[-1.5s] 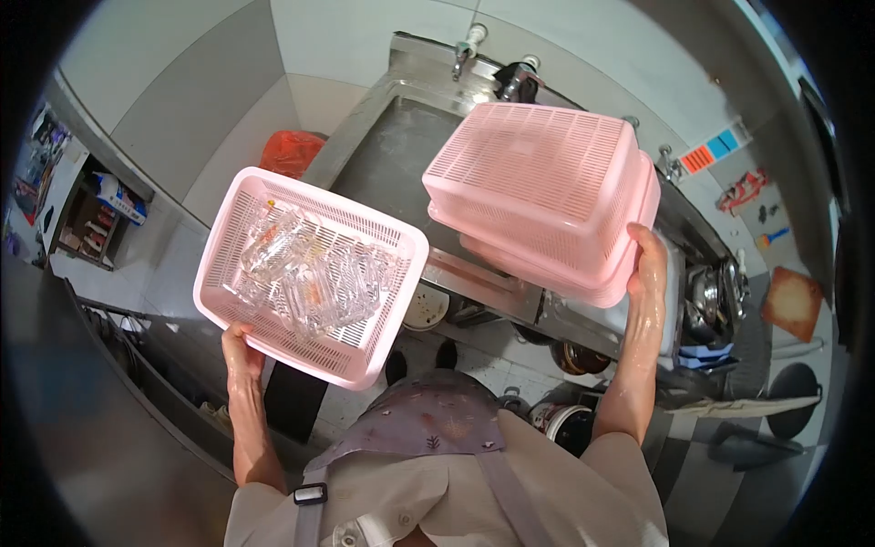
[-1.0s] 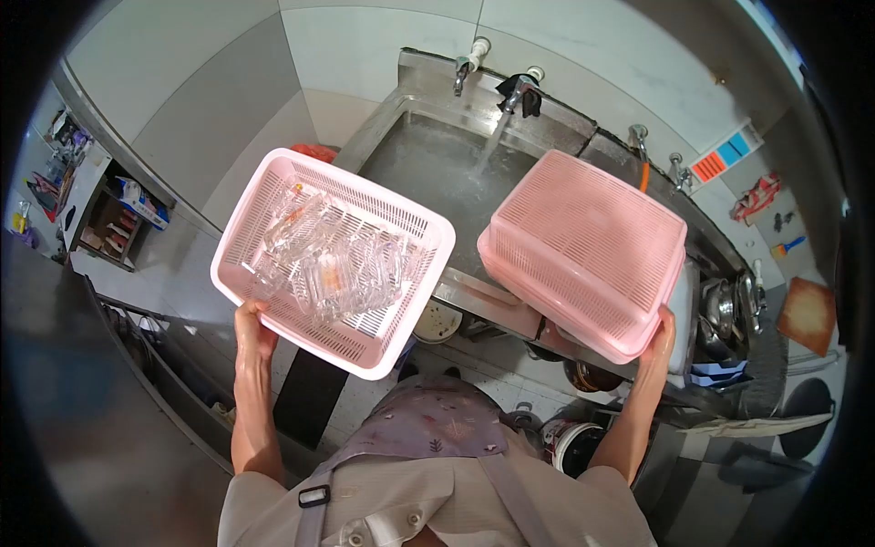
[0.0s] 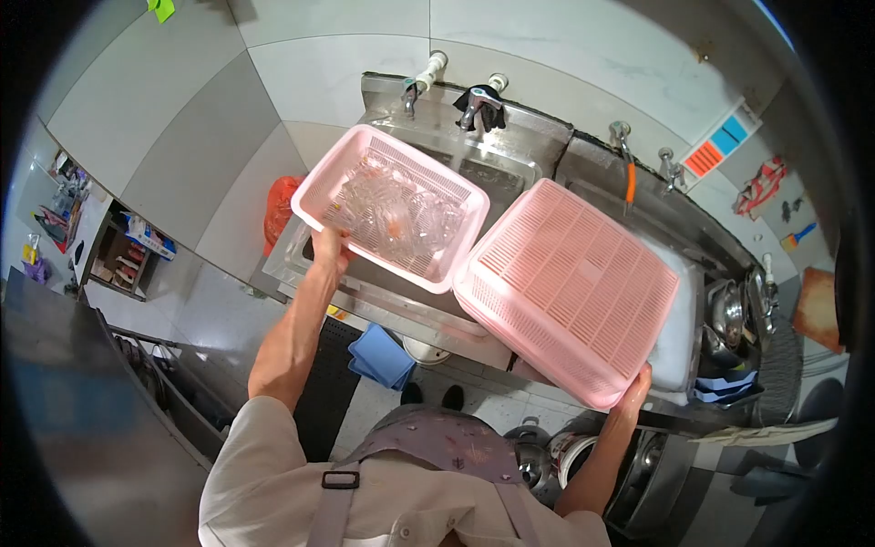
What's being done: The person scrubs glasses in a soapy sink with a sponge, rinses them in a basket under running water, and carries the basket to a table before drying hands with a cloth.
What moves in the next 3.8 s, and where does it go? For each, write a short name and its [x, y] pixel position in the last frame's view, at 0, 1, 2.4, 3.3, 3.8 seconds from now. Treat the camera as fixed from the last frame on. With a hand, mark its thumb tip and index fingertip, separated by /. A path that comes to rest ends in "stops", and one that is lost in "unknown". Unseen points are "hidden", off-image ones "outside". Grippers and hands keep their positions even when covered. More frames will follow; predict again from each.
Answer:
pink basket of clear glasses: [391, 209] [434, 219] [434, 219] hidden hidden
stack of empty pink baskets: [569, 290] [565, 284] [576, 258] [532, 282] [533, 262]
left hand: [344, 230]/[336, 215] [492, 102]/[453, 95] [494, 209]/[506, 223] [416, 236]/[424, 242] [413, 240]/[424, 243]
right hand: [640, 359]/[630, 342] [639, 350]/[628, 334] [649, 330]/[641, 319] [623, 321]/[608, 309] [625, 302]/[605, 294]

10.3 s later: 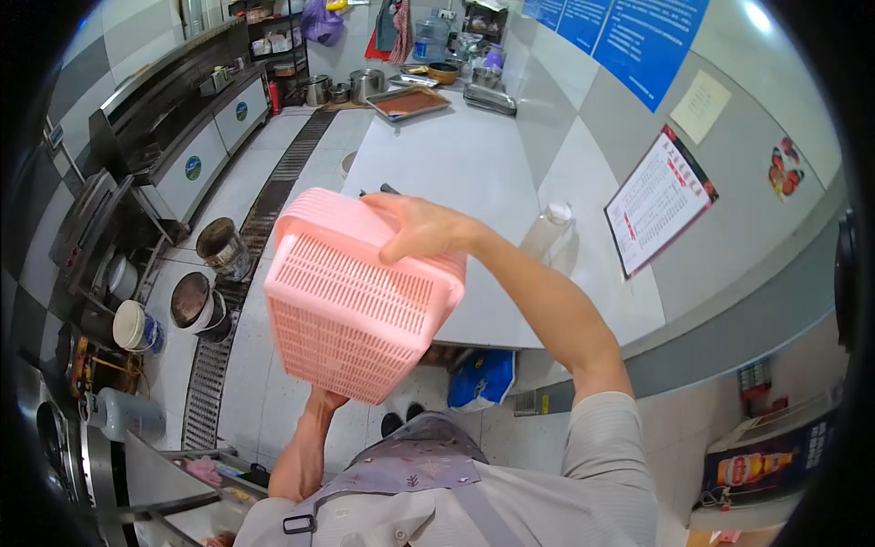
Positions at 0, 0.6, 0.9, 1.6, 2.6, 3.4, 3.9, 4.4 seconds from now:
stack of empty pink baskets: [361, 294] [464, 188] [479, 205] [494, 164] [494, 164] [494, 164] hidden hidden
dark teal cloth: [384, 190] [384, 190] [384, 190] [384, 190] [470, 288] outside outside hidden
left hand: [326, 346]/[350, 341] [427, 177]/[448, 176] [417, 257]/[422, 266] [360, 272]/[361, 278] [478, 300]/[485, 314] outside outside unknown
right hand: [392, 260]/[366, 207] [473, 173]/[459, 136] [470, 245]/[465, 221] [462, 220]/[471, 206] [497, 343]/[507, 351] outside unknown

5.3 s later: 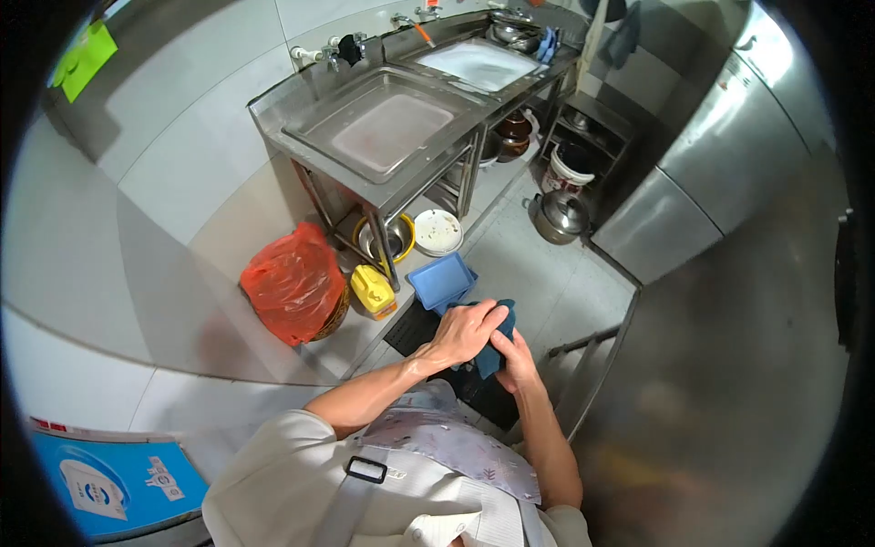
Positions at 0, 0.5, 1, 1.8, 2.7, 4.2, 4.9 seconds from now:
pink basket of clear glasses: [392, 131] [392, 131] [392, 131] [392, 131] [391, 135] [390, 130] [402, 96]
dark teal cloth: [492, 339] [534, 151] [467, 63] [395, 47] stops
left hand: [500, 311]/[494, 311] [515, 137]/[509, 129] [407, 132]/[403, 130] [381, 150]/[367, 161] [371, 169]/[363, 179] [360, 169]/[356, 181] [382, 128]/[373, 144]
right hand: [494, 332]/[487, 318] [536, 147]/[533, 146] [470, 57]/[462, 56] [398, 100]/[389, 96] [423, 107]/[410, 107] [417, 88]/[414, 85] [423, 55]/[419, 55]

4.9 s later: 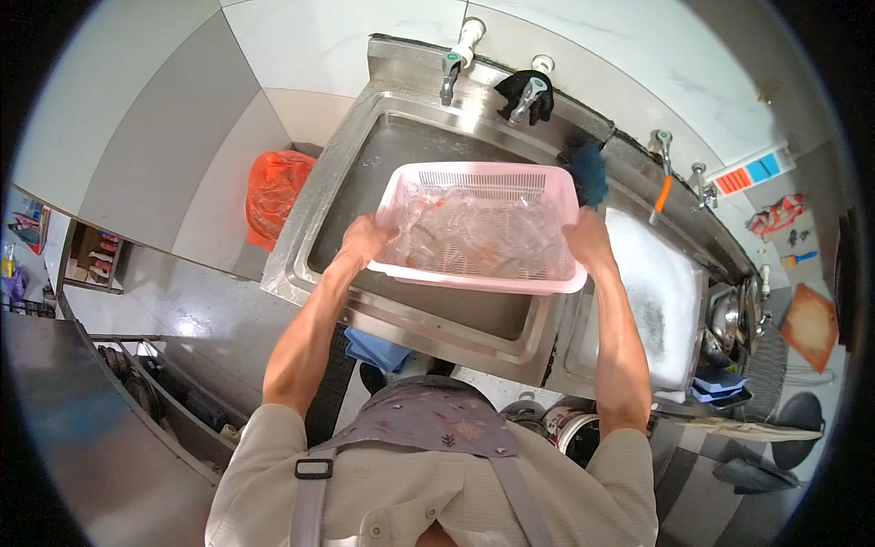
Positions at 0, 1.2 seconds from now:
pink basket of clear glasses: [477, 230] [516, 252]
left hand: [396, 231]/[381, 228] [427, 270]/[430, 260]
right hand: [573, 226]/[577, 217] [609, 246]/[610, 235]

